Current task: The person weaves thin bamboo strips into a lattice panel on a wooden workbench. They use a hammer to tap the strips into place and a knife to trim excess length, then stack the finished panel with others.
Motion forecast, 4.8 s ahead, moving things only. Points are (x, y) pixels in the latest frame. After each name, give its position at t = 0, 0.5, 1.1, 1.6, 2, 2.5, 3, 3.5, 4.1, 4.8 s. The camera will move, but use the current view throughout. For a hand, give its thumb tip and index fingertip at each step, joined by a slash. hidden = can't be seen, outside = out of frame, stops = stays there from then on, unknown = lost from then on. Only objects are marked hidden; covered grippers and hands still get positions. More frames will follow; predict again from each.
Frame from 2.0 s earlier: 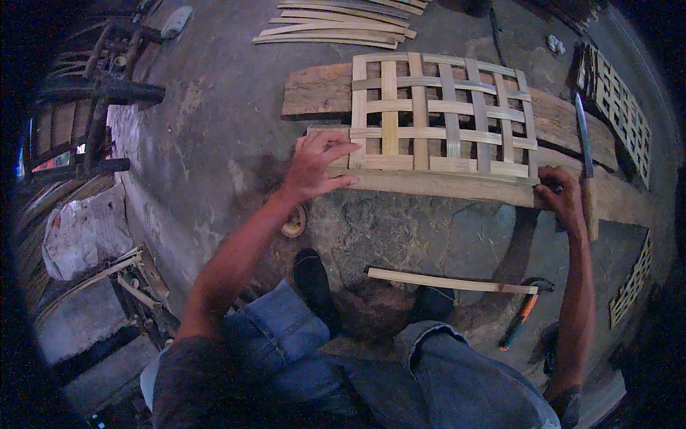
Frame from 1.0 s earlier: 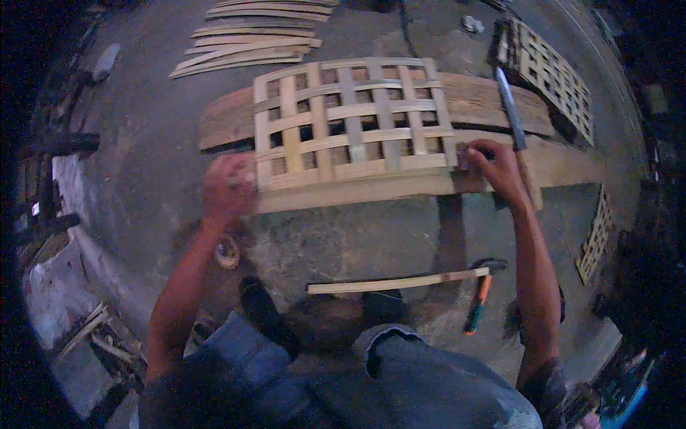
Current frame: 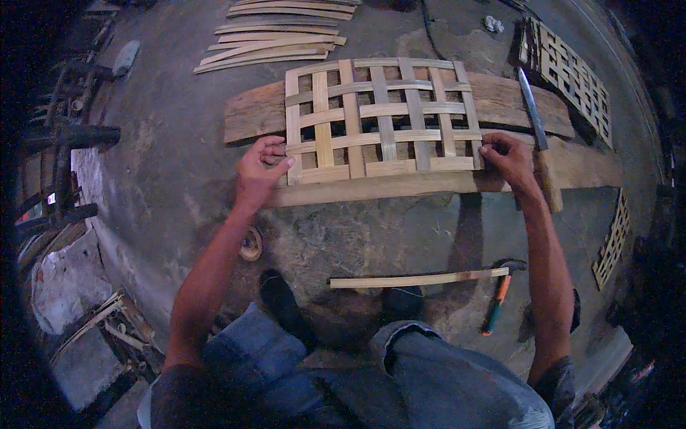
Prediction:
woven bamboo lattice panel: (383, 118) (383, 118) (387, 116) (387, 116) (387, 116) (387, 116) (387, 118) (396, 97) (400, 46) (406, 50)
large knife with wooden handle: (540, 138) (540, 138) (540, 138) (540, 138) (555, 137) (513, 191) (485, 119) (520, 77) (428, 67) (408, 69)
left hand: (292, 160)/(281, 140) (293, 161)/(283, 143) (288, 180)/(281, 157) (291, 180)/(286, 158) (266, 147)/(278, 129) (284, 151)/(308, 133) (288, 156)/(311, 138) (280, 128)/(289, 109) (311, 80)/(311, 68) (310, 61)/(309, 57)
right hand: (482, 150)/(481, 142) (485, 150)/(485, 143) (495, 164)/(498, 154) (506, 176)/(511, 163) (542, 183)/(554, 173) (492, 220)/(503, 204) (482, 151)/(490, 140) (536, 121)/(528, 121) (470, 180)/(486, 99) (475, 195)/(469, 91)

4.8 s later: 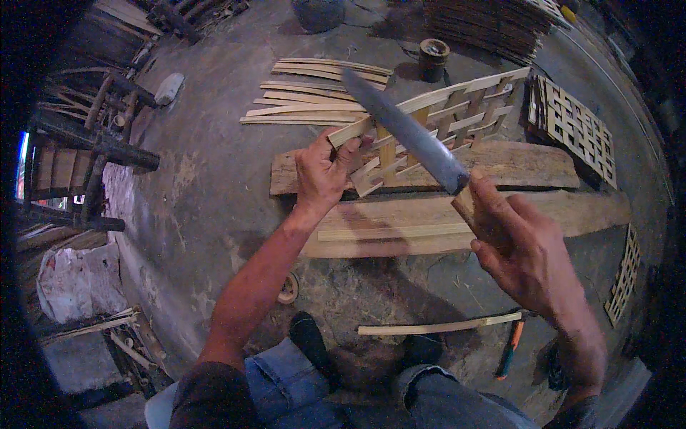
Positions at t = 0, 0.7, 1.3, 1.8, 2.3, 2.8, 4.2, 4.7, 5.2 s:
woven bamboo lattice panel: (434, 127) (431, 124) (433, 132) (432, 131) (441, 128) (441, 161) (427, 183) stops
large knife with wooden handle: (445, 169) (558, 202) (475, 172) (512, 160) (552, 208) (547, 202) stops
pale bamboo strip: (405, 232) (405, 232) (405, 232) (405, 232) (405, 232) (405, 232) (417, 239) (412, 236) (419, 236)
left hand: (362, 138)/(359, 131) (355, 137)/(356, 127) (363, 154)/(360, 140) (357, 152)/(355, 141) (350, 148)/(352, 142) (337, 202)/(351, 190) (330, 238)/(333, 221) (317, 234)/(318, 221) (330, 236)/(327, 219)
right hand: (487, 248)/(482, 170) (551, 242)/(568, 222) (492, 252)/(508, 197) (518, 242)/(542, 194) (550, 234)/(559, 214) (530, 162)/(521, 153) (510, 204)/(512, 186) (504, 224)/(506, 210) (508, 233)/(512, 215)

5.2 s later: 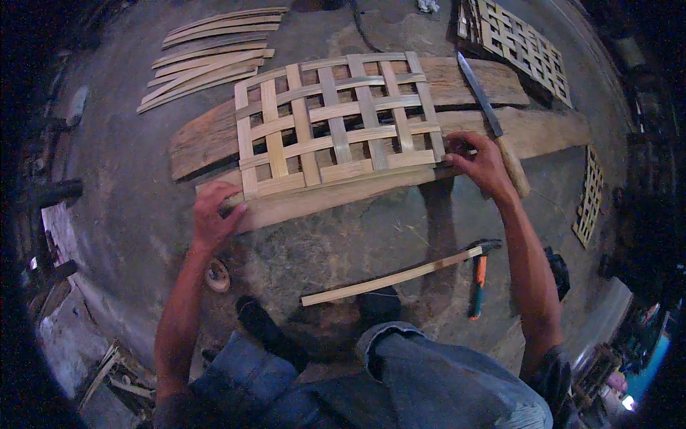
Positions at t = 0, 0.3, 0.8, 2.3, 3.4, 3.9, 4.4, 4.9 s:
left hand: (244, 207)/(235, 189) (264, 201)/(259, 174) (283, 194)/(281, 175) (249, 177)/(237, 163) (244, 180)/(232, 163) (247, 179)/(235, 161) (245, 177)/(237, 160) (205, 162)/(203, 155)
right hand: (449, 161)/(450, 140) (453, 169)/(450, 149) (454, 164)/(451, 147) (443, 133)/(442, 122) (437, 134)/(437, 126) (441, 134)/(441, 125) (446, 133)/(447, 126) (561, 284)/(562, 285)

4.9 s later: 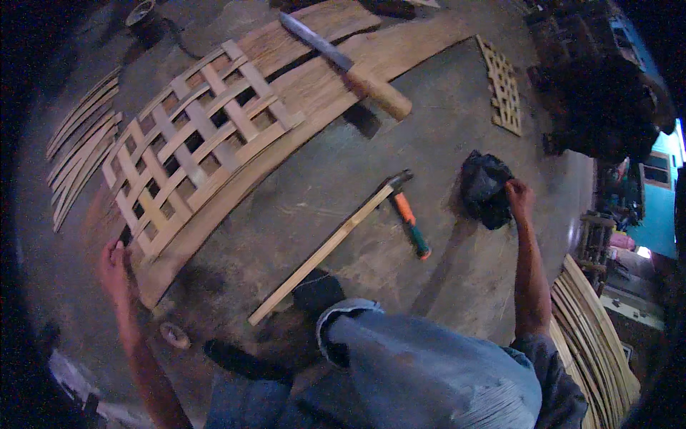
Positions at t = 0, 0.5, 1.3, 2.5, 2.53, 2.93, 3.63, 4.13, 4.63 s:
bamboo strip with one dark side: (320, 254) (333, 241) (247, 167) (240, 185) (242, 187) (248, 190) (262, 197) (254, 205) (217, 178)
left hand: (117, 243)/(114, 237) (304, 288)/(295, 271) (207, 250)/(195, 225) (205, 261)/(194, 238) (207, 263)/(195, 239) (213, 264)/(202, 240) (212, 262)/(204, 240) (210, 266)/(203, 241) (149, 261)/(131, 236)
right hand: (509, 183)/(511, 183) (483, 191)/(487, 184) (496, 195)/(504, 195) (483, 197)/(491, 191) (480, 197)/(488, 191) (497, 196)/(503, 192) outside (331, 175)/(304, 158) (328, 123)/(308, 114)

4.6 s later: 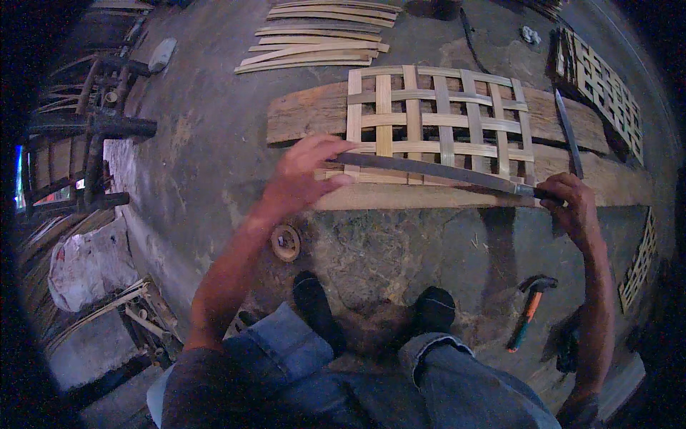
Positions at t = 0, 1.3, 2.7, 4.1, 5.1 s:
bamboo strip with one dark side: (450, 173) (457, 178) (441, 177) (443, 176) (451, 256)
left hand: (348, 180)/(352, 147) (322, 186)/(327, 165) (330, 183)/(330, 169) (331, 187)/(329, 173) (354, 263)/(357, 253)
right hand: (548, 206)/(544, 189) (548, 200)/(549, 180) (547, 195)/(548, 182) (547, 196)/(548, 184) (539, 263)/(543, 254)

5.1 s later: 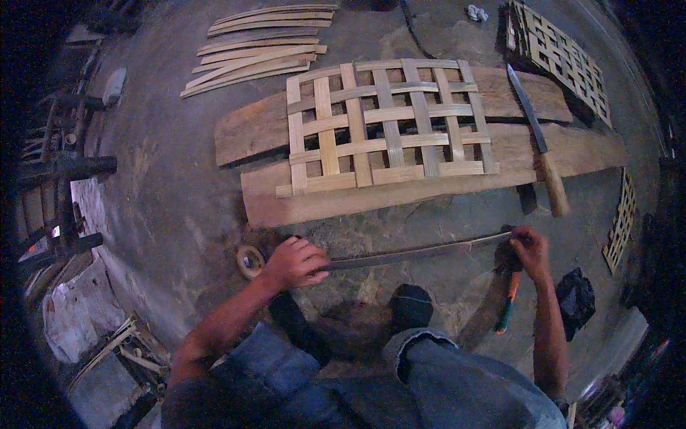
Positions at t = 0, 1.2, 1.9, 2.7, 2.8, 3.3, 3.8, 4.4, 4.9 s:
woven bamboo lattice panel: (388, 122) (392, 119) (394, 61) (406, 63) stops
large knife with wooden handle: (540, 140) (541, 142) (565, 127) (448, 77) (440, 75) (451, 84) (447, 78) (491, 53) (472, 77)
left hand: (322, 272)/(323, 261) (341, 192)/(339, 168) (291, 50)/(283, 47) (331, 36)/(318, 37) (328, 37)/(314, 37) (331, 35)/(318, 35) (329, 36)/(317, 37) (335, 32)/(319, 29) (340, 34)/(321, 29)
right hand: (513, 242)/(516, 232) (545, 183)/(558, 160) (557, 179)/(572, 156) (502, 196)/(501, 101) (498, 199)/(493, 108) (511, 204)/(511, 108) (507, 207)/(496, 119) (537, 209)/(548, 94) (522, 209)/(522, 116)

